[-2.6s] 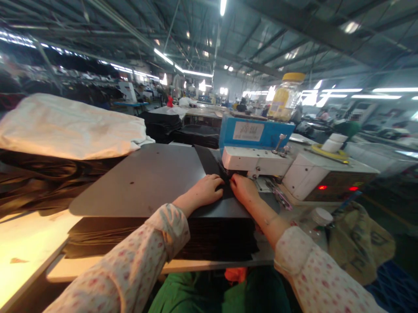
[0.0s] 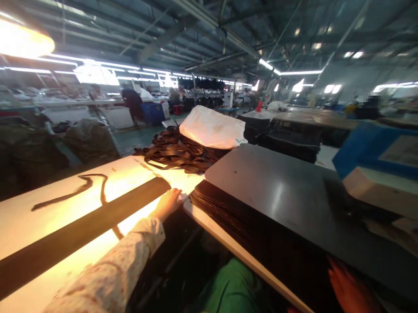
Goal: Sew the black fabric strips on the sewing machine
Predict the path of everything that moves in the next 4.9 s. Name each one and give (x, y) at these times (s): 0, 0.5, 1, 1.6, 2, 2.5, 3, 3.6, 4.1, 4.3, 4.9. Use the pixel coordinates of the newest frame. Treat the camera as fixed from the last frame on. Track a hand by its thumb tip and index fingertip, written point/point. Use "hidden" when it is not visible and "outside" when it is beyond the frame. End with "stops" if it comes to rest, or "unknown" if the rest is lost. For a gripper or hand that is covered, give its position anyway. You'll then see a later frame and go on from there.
black fabric strip: (82, 231) (79, 234) (175, 224) outside outside (389, 304) (393, 302) (395, 305) (383, 296) (385, 288) (383, 274)
left hand: (186, 200)/(189, 194) (154, 197)/(155, 198) (196, 201)/(199, 199) (396, 306)/outside (341, 236)/(341, 224) (349, 236)/(346, 224) (351, 237)/(345, 223) (351, 234)/(344, 220) (345, 227)/(343, 217) stops
right hand: (329, 271)/(324, 259) (327, 270)/(324, 257) (284, 274)/(274, 249) outside/(390, 240) (351, 227)/(364, 248) (354, 215)/(355, 221) (353, 212)/(352, 218) (352, 209)/(350, 214) stops

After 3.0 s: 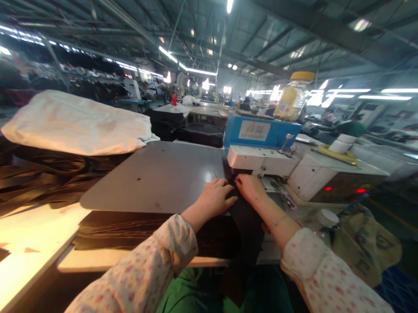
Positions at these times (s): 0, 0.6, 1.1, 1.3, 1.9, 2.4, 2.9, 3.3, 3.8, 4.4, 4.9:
black fabric strip: (248, 237) (249, 237) (246, 235) (245, 229) (244, 220) (242, 211) (240, 205) (238, 199) (236, 193) (231, 183) (220, 170)

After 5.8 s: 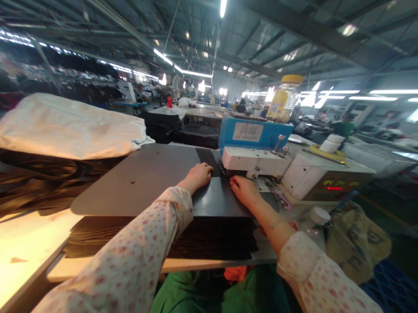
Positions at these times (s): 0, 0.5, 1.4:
black fabric strip: (206, 158) (213, 193) (180, 258)
left hand: (209, 173)/(213, 171) (224, 242)/(230, 240) (133, 290)/(140, 254)
right hand: (231, 182)/(229, 182) (229, 222)/(222, 235) (236, 236)/(225, 228)

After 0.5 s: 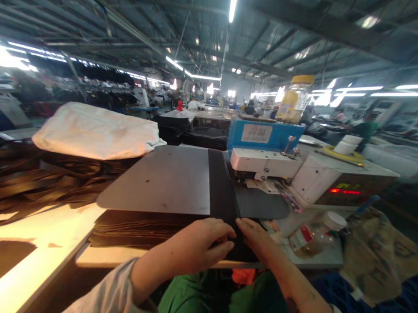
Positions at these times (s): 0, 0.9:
black fabric strip: (222, 193) (190, 254)
left hand: (232, 240)/(238, 239) (148, 280)/(154, 247)
right hand: (237, 222)/(230, 235) (244, 237)/(233, 229)

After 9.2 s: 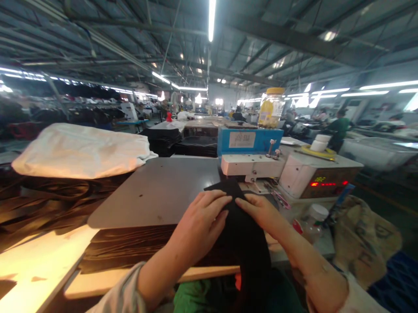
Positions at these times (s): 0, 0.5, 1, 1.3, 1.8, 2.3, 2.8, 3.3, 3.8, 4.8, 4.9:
black fabric strip: (250, 243) (245, 242) (245, 240) (245, 238) (247, 238) (244, 234) (242, 226) (240, 218) (237, 212) (233, 202) (233, 200)
left hand: (226, 216)/(235, 202) (227, 205)/(228, 200) (226, 202)/(229, 197) stops
right hand: (237, 200)/(236, 209) (234, 191)/(236, 196) (233, 188)/(234, 191) stops

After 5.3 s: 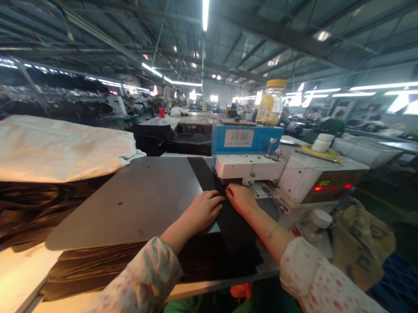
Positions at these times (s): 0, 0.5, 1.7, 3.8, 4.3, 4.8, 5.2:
black fabric strip: (223, 195) (211, 182) (199, 177) hidden hidden hidden hidden
left hand: (222, 206)/(226, 200) (221, 205)/(224, 198) (201, 202)/(204, 200) outside unknown
right hand: (227, 190)/(227, 193) (227, 190)/(227, 193) (235, 212)/(232, 221) (235, 238)/(231, 229) (235, 238)/(231, 229) (233, 239)/(229, 229) outside/(160, 288)

